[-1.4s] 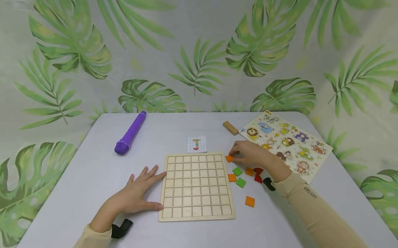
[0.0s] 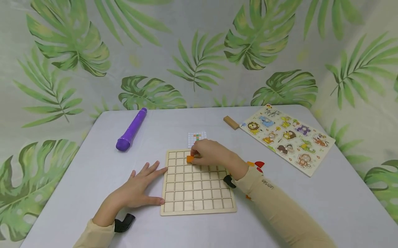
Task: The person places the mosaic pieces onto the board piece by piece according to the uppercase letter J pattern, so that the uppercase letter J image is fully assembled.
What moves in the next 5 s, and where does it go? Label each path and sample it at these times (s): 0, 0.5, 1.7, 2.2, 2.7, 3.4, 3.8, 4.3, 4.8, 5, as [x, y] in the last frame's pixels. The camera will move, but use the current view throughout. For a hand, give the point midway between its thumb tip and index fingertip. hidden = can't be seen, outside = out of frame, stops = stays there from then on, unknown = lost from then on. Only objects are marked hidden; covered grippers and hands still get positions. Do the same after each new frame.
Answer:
green square mosaic tile: [238, 165] [238, 165] [238, 165] [238, 165] [238, 165] [238, 165] [238, 166] [238, 165] [238, 162] [236, 158]
right hand: [196, 159] [194, 161] [193, 161] [200, 155] [226, 156] [240, 165] [240, 166] [240, 166] [241, 163] [238, 158]

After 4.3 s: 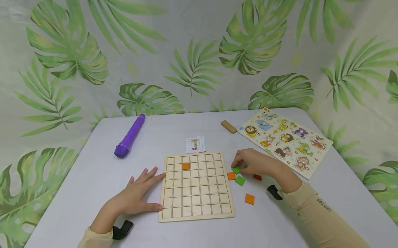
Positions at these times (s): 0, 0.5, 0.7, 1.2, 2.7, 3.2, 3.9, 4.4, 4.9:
green square mosaic tile: [236, 169] [236, 166] [234, 162] [221, 158] [195, 164] stops
right hand: [238, 170] [239, 167] [236, 162] [223, 158] [198, 164] [197, 166] [196, 167] [199, 163] [213, 159]

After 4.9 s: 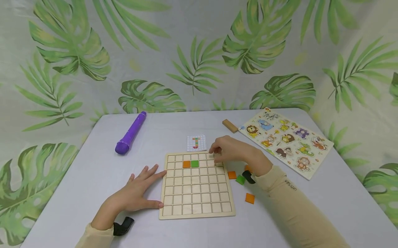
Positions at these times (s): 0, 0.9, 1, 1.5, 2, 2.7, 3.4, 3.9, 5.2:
orange square mosaic tile: [232, 175] [232, 175] [232, 175] [232, 175] [232, 175] [232, 175] [231, 171] [228, 163] [206, 162]
right hand: [214, 158] [234, 170] [235, 172] [235, 176] [235, 176] [233, 175] [234, 172] [230, 164] [209, 163]

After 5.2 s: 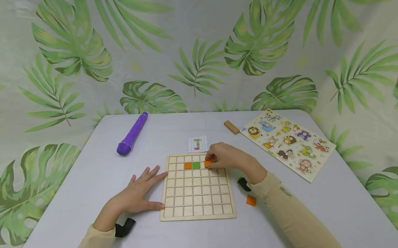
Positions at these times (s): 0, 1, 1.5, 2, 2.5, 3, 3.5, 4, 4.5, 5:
right hand: [210, 164] [206, 165] [206, 166] [210, 162] [229, 161] [245, 165] [251, 169] [253, 171] [251, 170] [247, 167]

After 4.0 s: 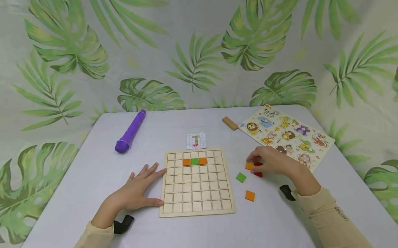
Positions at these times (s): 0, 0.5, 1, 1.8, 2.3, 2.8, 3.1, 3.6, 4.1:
orange square mosaic tile: [249, 166] [249, 165] [244, 163] [233, 158] [220, 158] [210, 159] [203, 161] [199, 166] [195, 169]
right hand: [251, 166] [250, 166] [246, 163] [236, 159] [223, 158] [213, 160] [208, 162] [202, 167] [199, 170]

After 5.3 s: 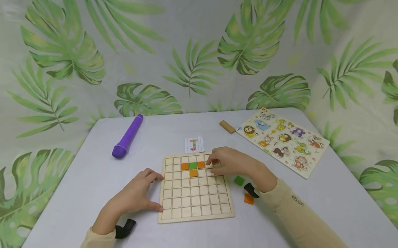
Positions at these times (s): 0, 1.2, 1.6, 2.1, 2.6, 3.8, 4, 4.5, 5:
green square mosaic tile: [239, 180] [239, 180] [239, 180] [239, 180] [239, 181] [217, 180] [211, 180] [198, 180] [194, 181]
right hand: [212, 169] [247, 173] [244, 177] [245, 186] [242, 181] [219, 181] [212, 181] [202, 181] [198, 181]

